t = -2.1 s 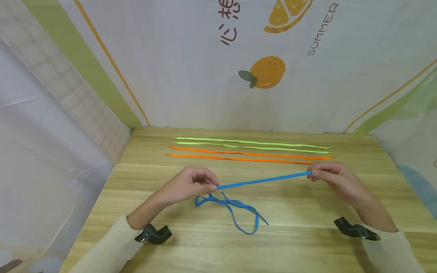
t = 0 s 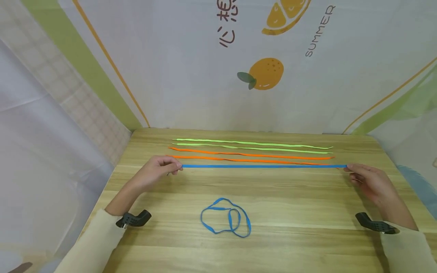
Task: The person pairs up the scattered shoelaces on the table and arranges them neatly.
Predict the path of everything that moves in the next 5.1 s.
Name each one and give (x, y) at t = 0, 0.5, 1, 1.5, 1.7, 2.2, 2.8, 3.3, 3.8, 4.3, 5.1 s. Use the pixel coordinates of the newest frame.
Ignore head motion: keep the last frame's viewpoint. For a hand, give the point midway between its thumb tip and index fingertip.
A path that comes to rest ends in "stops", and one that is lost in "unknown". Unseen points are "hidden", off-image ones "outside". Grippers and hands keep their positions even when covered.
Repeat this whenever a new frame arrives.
left hand: (176, 169) (168, 162) (163, 159) (166, 159) (167, 159) (169, 162) (170, 160) (169, 160) (170, 160) (168, 160) (181, 162)
right hand: (346, 167) (347, 167) (347, 169) (342, 169) (343, 168) (336, 168) (331, 170) (330, 170) (330, 170) (332, 169) (317, 166)

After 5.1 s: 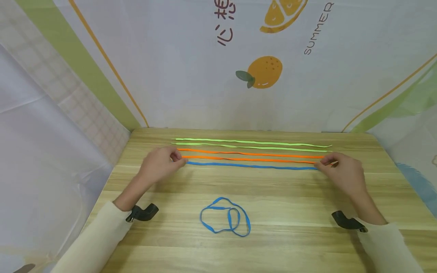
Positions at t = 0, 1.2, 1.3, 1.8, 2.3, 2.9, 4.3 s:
blue shoelace: (229, 217) (229, 217) (229, 217) (230, 217) (230, 217) (229, 218) (228, 198)
left hand: (180, 162) (215, 205) (216, 207) (214, 210) (210, 211) (208, 209) (194, 182)
right hand: (316, 165) (236, 191) (231, 193) (218, 198) (214, 202) (220, 199) (274, 172)

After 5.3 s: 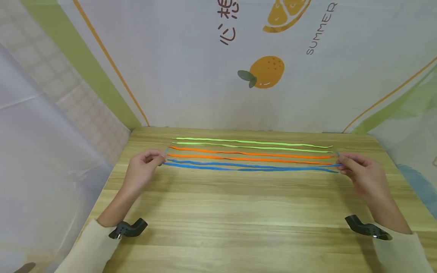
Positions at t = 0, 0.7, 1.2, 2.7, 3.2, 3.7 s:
blue shoelace: (251, 170) (252, 159) (253, 159) (255, 175) (255, 175) hidden
left hand: (162, 156) (153, 150) (153, 152) (166, 169) (167, 169) unknown
right hand: (337, 157) (349, 162) (353, 163) (343, 175) (338, 176) unknown

